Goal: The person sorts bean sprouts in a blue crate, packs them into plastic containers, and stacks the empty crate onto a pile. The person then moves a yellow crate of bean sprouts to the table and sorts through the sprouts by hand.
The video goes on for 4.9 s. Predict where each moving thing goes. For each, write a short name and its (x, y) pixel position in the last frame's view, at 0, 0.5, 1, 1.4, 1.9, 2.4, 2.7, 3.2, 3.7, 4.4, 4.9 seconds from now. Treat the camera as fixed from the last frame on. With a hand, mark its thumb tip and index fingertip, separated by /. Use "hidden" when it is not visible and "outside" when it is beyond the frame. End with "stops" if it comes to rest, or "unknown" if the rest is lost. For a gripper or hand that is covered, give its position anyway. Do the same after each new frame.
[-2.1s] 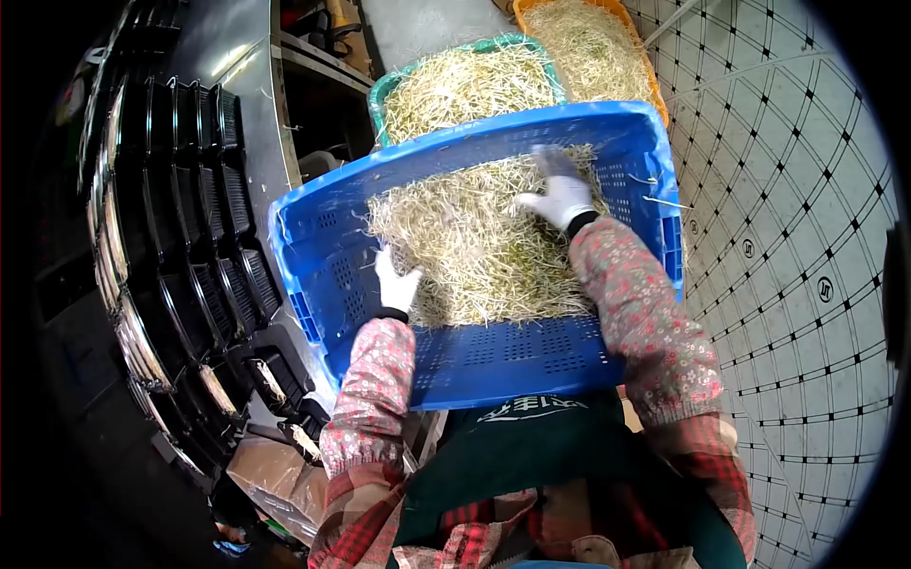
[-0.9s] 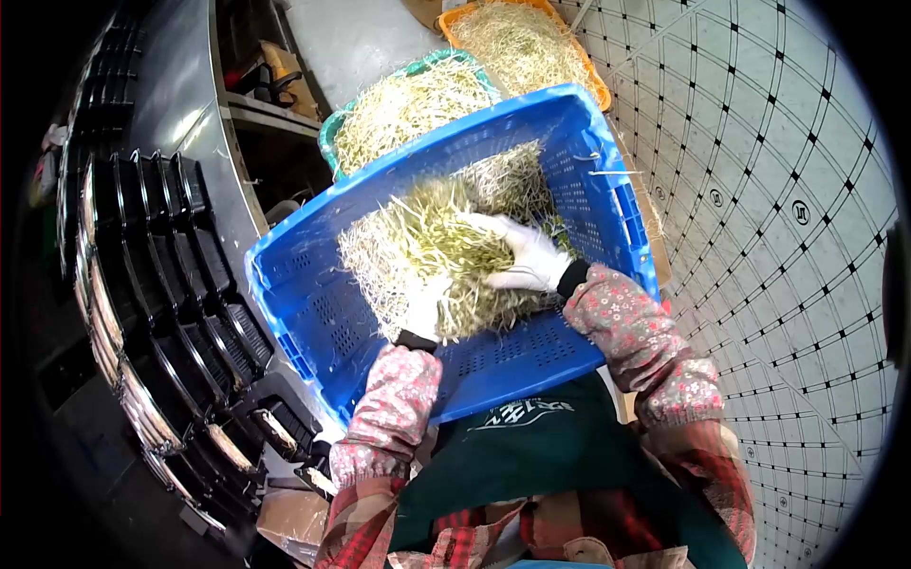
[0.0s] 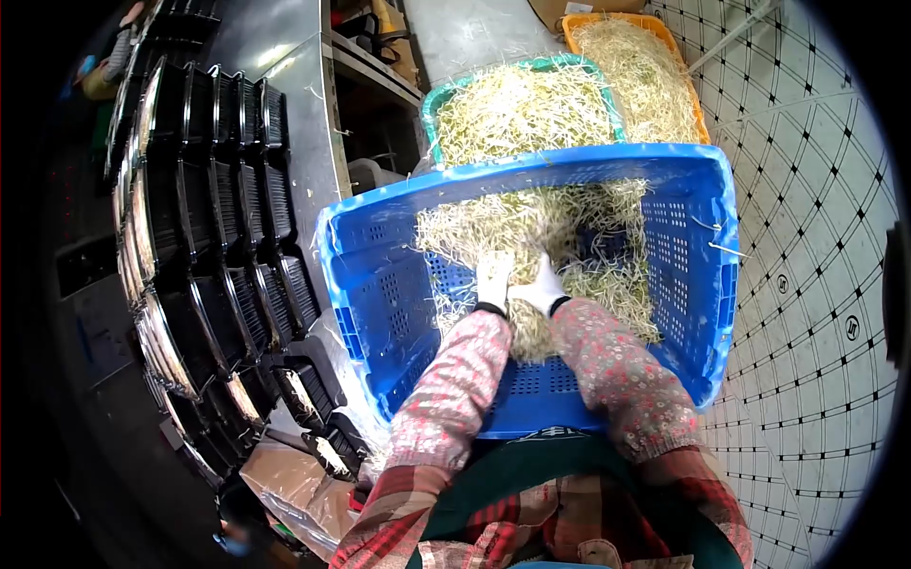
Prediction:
left hand: (510, 264)/(490, 249) (441, 304)/(431, 277) (425, 326)/(413, 296) (424, 322)/(416, 298) (496, 295)/(473, 259) (483, 253)/(463, 216) (491, 357)/(493, 320) (500, 328)/(494, 310) (502, 340)/(502, 318) (519, 265)/(506, 246) (526, 307)/(520, 276)
right hand: (508, 290)/(541, 247) (620, 281)/(623, 233) (625, 311)/(618, 271) (586, 327)/(580, 310) (545, 293)/(552, 242) (501, 252)/(494, 204) (555, 345)/(534, 311) (518, 311)/(508, 302) (551, 310)/(541, 293) (534, 271)/(541, 247) (542, 292)/(533, 265)

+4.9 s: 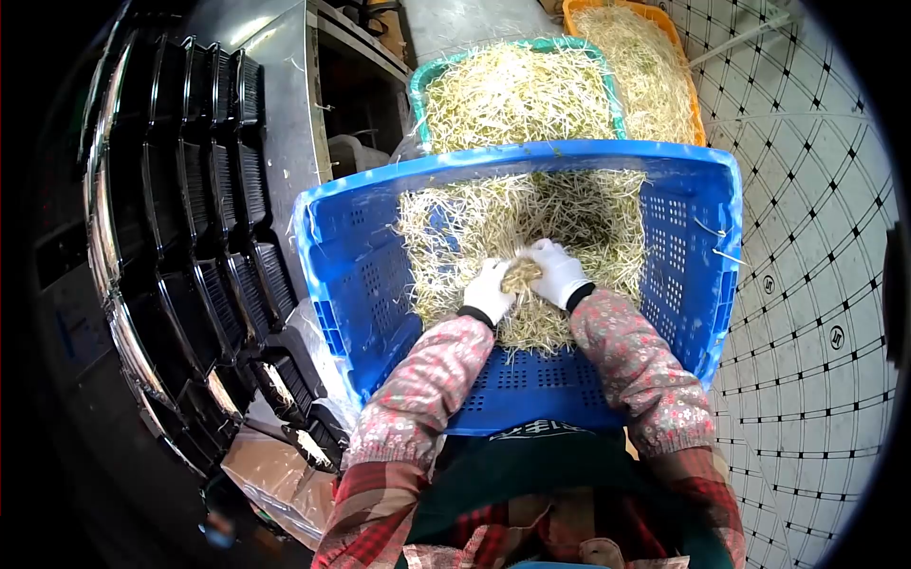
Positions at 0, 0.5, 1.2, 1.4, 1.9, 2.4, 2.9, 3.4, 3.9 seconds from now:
bunch of bean sprouts: (522, 273) (524, 278) (519, 269) (521, 278) (528, 284) (538, 267) (528, 273) (532, 257) (506, 274)
left hand: (514, 297)/(509, 265) (495, 291)/(481, 257) (491, 226)/(476, 201) (515, 282)/(514, 261) (502, 308)/(500, 282) (480, 309)/(485, 291) (509, 306)/(505, 238) (483, 298)/(482, 282) (484, 324)/(474, 300)
right hand: (532, 283)/(523, 255) (552, 284)/(552, 239) (517, 207)/(508, 175) (525, 283)/(523, 252) (557, 278)/(546, 259) (580, 254)/(573, 241) (557, 302)/(548, 224) (580, 253)/(577, 241) (525, 310)/(520, 226)

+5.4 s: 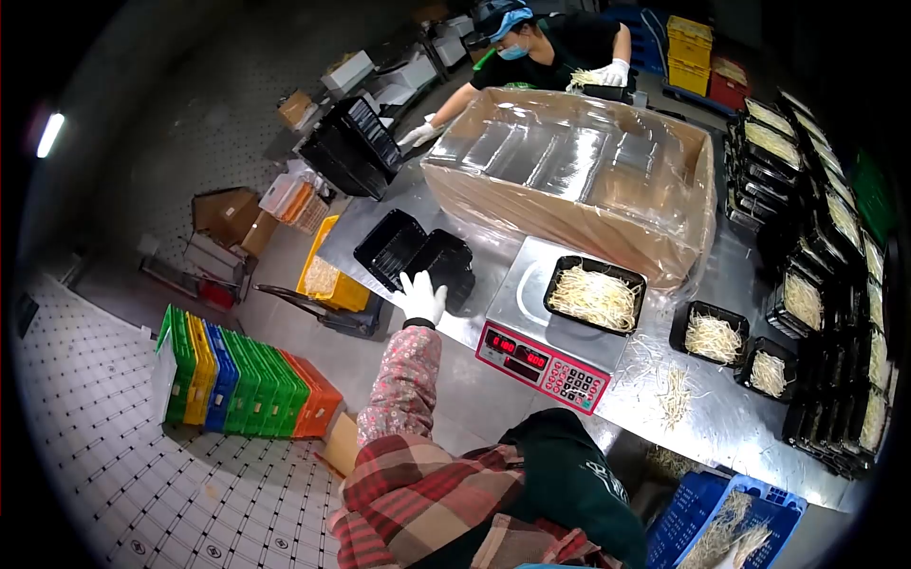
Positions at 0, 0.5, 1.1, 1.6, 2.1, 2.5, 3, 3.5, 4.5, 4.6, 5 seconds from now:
black plastic tray: (438, 266) (398, 242) (729, 401) (734, 340) (730, 361) (730, 361) (730, 361) hidden hidden hidden hidden
black plastic tray: hidden hidden hidden hidden hidden (395, 272) (351, 215) (729, 334) stops
bunch of bean sprouts: (743, 543) (780, 503) (744, 393) (732, 339) (724, 361) (724, 361) (724, 361) hidden hidden hidden hidden
left hand: (443, 290)/(424, 271) (393, 268)/(387, 261) (688, 411)/(698, 406) (696, 362)/(698, 354) (683, 398)/(694, 382) (415, 280)/(401, 272) (355, 251)/(346, 246) (708, 365)/(722, 350) (681, 530)/(699, 517) (673, 516)/(679, 518) (687, 536)/(707, 533)
right hand: (738, 540)/(748, 539) (766, 506)/(777, 500) (730, 420)/(762, 382) (777, 430)/(786, 414) (747, 370)/(748, 358) (735, 369)/(736, 358) (765, 448)/(770, 436) outside (671, 542)/(682, 542) (669, 545)/(676, 539) (692, 538)/(704, 538)

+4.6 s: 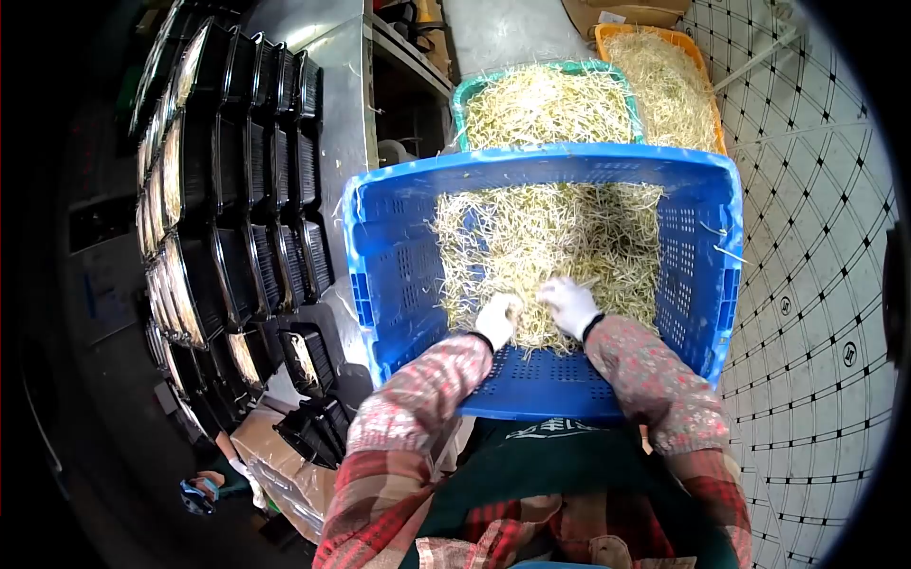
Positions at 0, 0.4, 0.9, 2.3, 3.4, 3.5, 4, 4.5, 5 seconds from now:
bunch of bean sprouts: hidden (527, 255) (540, 244) (553, 293) (552, 280) (552, 280) (552, 280) (537, 287) (541, 267)
left hand: (517, 315)/(518, 300) (533, 277)/(520, 233) (542, 259)/(529, 214) (534, 313)/(540, 282) (497, 248)/(497, 233) (499, 222)/(490, 200) (519, 232)/(509, 210) (534, 307)/(527, 263) (521, 278)/(524, 241)
right hand: (552, 306)/(540, 301) (531, 267)/(527, 236) (543, 257)/(544, 219) (565, 300)/(558, 279) (602, 233)/(606, 211) (628, 196)/(640, 180) (571, 223)/(589, 205) (551, 303)/(541, 267) (565, 256)/(554, 230)

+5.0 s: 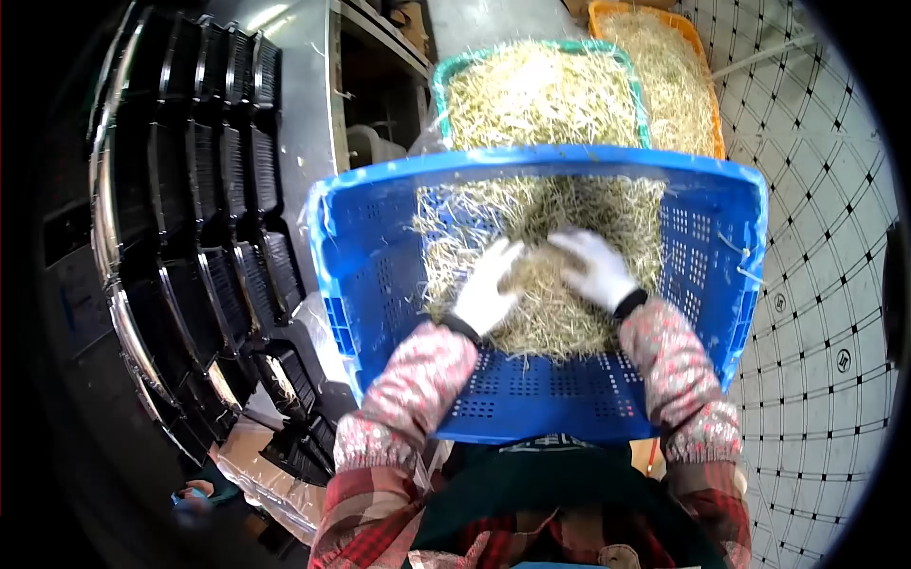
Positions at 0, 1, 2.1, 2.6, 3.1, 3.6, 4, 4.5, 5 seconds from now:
bunch of bean sprouts: (538, 276) (536, 299) (535, 295) (535, 295) (541, 271) (546, 269) (547, 260) stops
left hand: (516, 289)/(519, 248) (510, 318)/(506, 296) (497, 235)/(479, 207) (531, 336)/(515, 276) (495, 298)/(488, 275) (515, 327)/(509, 266) (530, 262)/(534, 226) (509, 280)/(503, 253) (494, 291)/(493, 253)
right hand: (566, 266)/(553, 236) (560, 308)/(558, 279) (524, 215)/(521, 183) (559, 318)/(553, 269) (584, 278)/(581, 258) (584, 281)/(594, 229) (570, 276)/(566, 234) (589, 266)/(594, 247) (593, 263)/(595, 224)

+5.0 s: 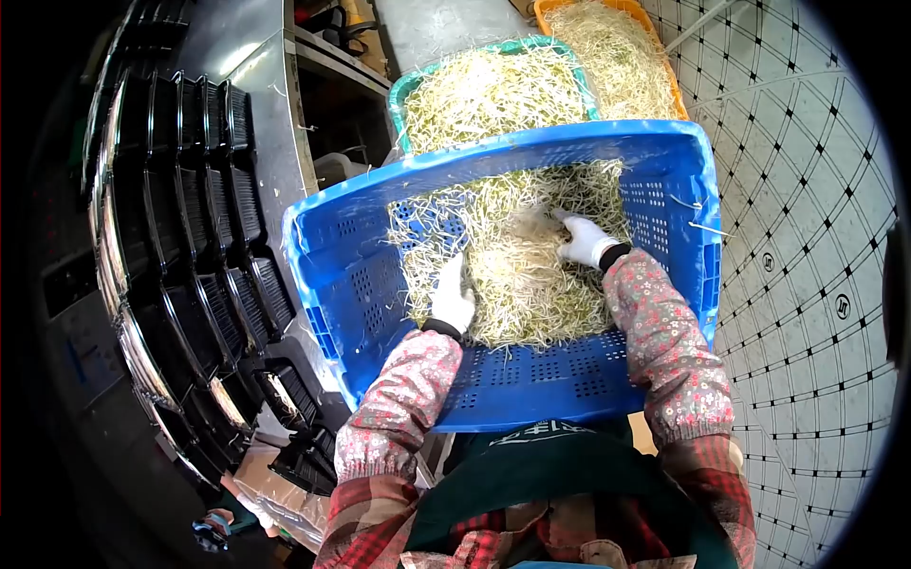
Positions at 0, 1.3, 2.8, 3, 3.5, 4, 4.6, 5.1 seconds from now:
black plastic tray: (306, 462) (306, 462) (306, 462) (306, 462) (306, 462) (314, 475) (312, 470) (312, 485)
bunch of bean sprouts: (518, 253) (539, 233) (515, 234) (527, 245) (464, 283) (278, 541) (310, 511) (311, 507)
left hand: (466, 288)/(459, 253) (467, 276)/(466, 273) (399, 443)/(394, 432) (396, 461)/(390, 452) (350, 502)/(340, 514) (341, 505)/(337, 507) (341, 499)/(334, 500) (324, 516)/(309, 521)
right hand: (556, 248)/(555, 211) (569, 234)/(569, 218) (526, 253)/(524, 219) (532, 262)/(518, 229) (484, 304)/(450, 264) (297, 546)/(265, 541) (320, 511)/(307, 512) (296, 501)/(291, 495)

